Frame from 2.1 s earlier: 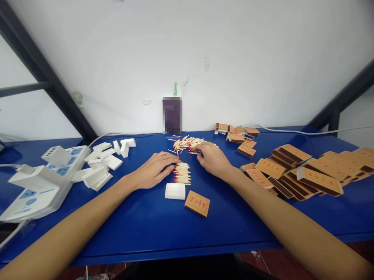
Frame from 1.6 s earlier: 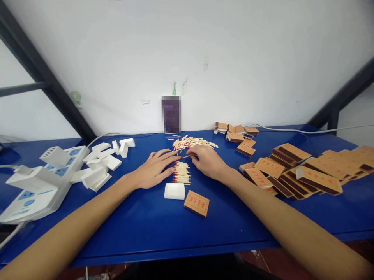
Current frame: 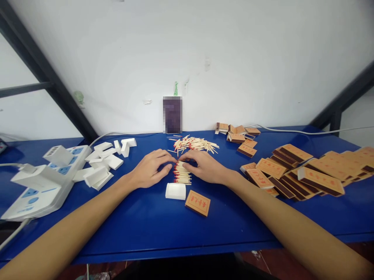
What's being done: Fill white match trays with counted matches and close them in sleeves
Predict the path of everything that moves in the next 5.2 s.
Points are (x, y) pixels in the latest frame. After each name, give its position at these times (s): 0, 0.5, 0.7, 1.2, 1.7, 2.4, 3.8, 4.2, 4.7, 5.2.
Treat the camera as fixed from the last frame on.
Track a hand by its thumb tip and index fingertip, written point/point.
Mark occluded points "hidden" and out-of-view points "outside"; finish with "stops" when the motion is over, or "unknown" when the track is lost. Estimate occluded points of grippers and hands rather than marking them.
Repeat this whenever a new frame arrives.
white match tray: (176, 191) (175, 192) (174, 187) (177, 188) (177, 183) (175, 187) (174, 183) (175, 183) stops
bunch of red-tipped matches: (183, 173) (183, 172) (182, 171) (183, 168) (182, 167) (176, 183) (175, 182) (176, 183) stops
left hand: (172, 165)/(177, 165) (174, 201)/(168, 188) (173, 198)/(167, 183) (177, 199)/(167, 186) (178, 193)/(167, 180) (173, 179)/(170, 179) (178, 191)/(180, 179) (179, 193)/(180, 181) (180, 191)/(172, 182) (180, 194)/(180, 184)
right hand: (184, 164)/(178, 163) (183, 186)/(174, 164) (183, 180)/(174, 167) (182, 170)/(176, 168) (184, 165)/(177, 166) (178, 183)/(172, 186) (186, 180)/(188, 184) (185, 179)/(191, 184) (187, 172)/(188, 178) (183, 176)/(178, 165)

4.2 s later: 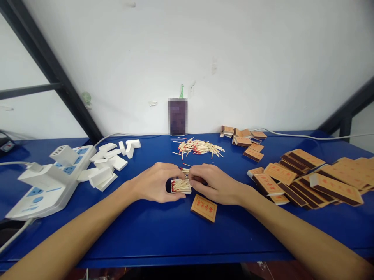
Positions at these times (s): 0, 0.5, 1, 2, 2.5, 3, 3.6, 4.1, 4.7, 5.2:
small bunch of red-tipped matches: (186, 170) (186, 170) (189, 171) (190, 172) (188, 173) (190, 173) (191, 170) (188, 172) (190, 171) (188, 183)
left hand: (185, 196)/(185, 183) (186, 194)/(177, 185) (185, 198)/(185, 187) (187, 200)/(187, 183) (180, 172)/(184, 172) (184, 202)/(185, 184) (187, 194)/(193, 190) (184, 186)/(186, 173) (181, 192)/(185, 166) (182, 191)/(185, 178)
right hand: (191, 182)/(197, 188) (192, 175)/(193, 181) (188, 179)/(183, 167) (195, 176)/(198, 177) (192, 174)/(191, 172) (191, 174)/(186, 172) (191, 173)/(186, 167) (192, 172)/(185, 172) (194, 170)/(188, 171) (193, 183)/(185, 184)

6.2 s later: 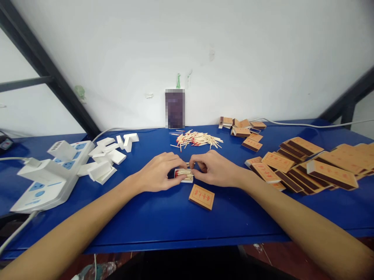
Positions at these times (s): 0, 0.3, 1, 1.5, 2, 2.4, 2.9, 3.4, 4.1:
left hand: (183, 177)/(186, 172) (183, 175)/(187, 174) (185, 181)/(187, 173) (185, 182)/(186, 173) (185, 182)/(188, 176) (184, 181)/(175, 177) (185, 182)/(184, 174) (176, 160)/(182, 157) (170, 159)/(169, 162)
right hand: (194, 171)/(194, 173) (192, 172)/(192, 171) (193, 172)/(191, 171) (192, 171)/(190, 171) (192, 170)/(191, 172) (192, 165)/(183, 162) (190, 162)/(185, 164) (191, 162)/(187, 164) (193, 163)/(188, 163)

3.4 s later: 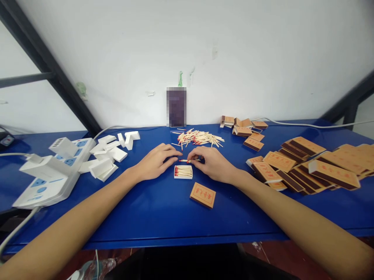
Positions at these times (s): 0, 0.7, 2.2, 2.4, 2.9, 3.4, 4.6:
brown printed matchbox sleeve: (203, 195) (203, 195) (203, 195) (203, 195) (203, 195) (203, 195) (202, 165)
left hand: (177, 158)/(183, 156) (171, 157)/(170, 161) (182, 179)/(177, 168) (183, 180)/(177, 169) (183, 181)/(178, 169) (184, 181)/(178, 169) (181, 172)/(183, 166)
right hand: (192, 161)/(188, 162) (194, 161)/(189, 161) (189, 164)/(185, 166) (187, 165)/(184, 166) (187, 166)/(182, 164) (187, 165)/(182, 164) (203, 172)/(195, 161)

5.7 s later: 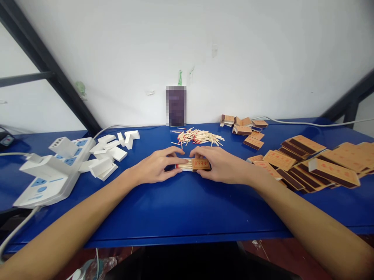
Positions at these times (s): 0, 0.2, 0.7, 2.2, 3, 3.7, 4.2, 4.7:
brown printed matchbox sleeve: (202, 164) (200, 164) (194, 164) (189, 165) (190, 165) (188, 167) (256, 157) (261, 163)
left hand: (180, 170)/(189, 164) (182, 168)/(192, 165) (186, 172)/(191, 152) (185, 163)/(179, 171) (181, 165)/(179, 171) (181, 172)/(180, 171) (181, 158)/(179, 166) (181, 159)/(178, 167)
right hand: (201, 170)/(192, 162) (198, 169)/(192, 162) (192, 170)/(186, 156) (190, 172)/(181, 163) (191, 171)/(181, 162) (188, 175)/(178, 164) (249, 157)/(261, 160) (257, 165)/(263, 167)

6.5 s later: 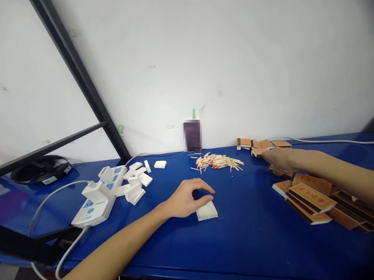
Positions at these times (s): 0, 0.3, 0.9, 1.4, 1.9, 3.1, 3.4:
brown printed matchbox sleeve: (276, 169) (238, 177) (240, 187) stops
small bunch of red-tipped matches: hidden hidden hidden (200, 164) (198, 180) (204, 185) (203, 184)
left hand: (211, 195)/(215, 193) (197, 183)/(202, 175) (200, 186)/(205, 181) (198, 184)/(204, 185) (184, 167)/(188, 167) (193, 178)/(191, 180) (198, 180)/(198, 182)
right hand: (266, 154)/(272, 159) (248, 179)/(234, 173) (213, 172)/(200, 163) (205, 164)/(196, 164) (200, 177)/(198, 179) (212, 180)/(213, 184) (212, 186)/(211, 189)

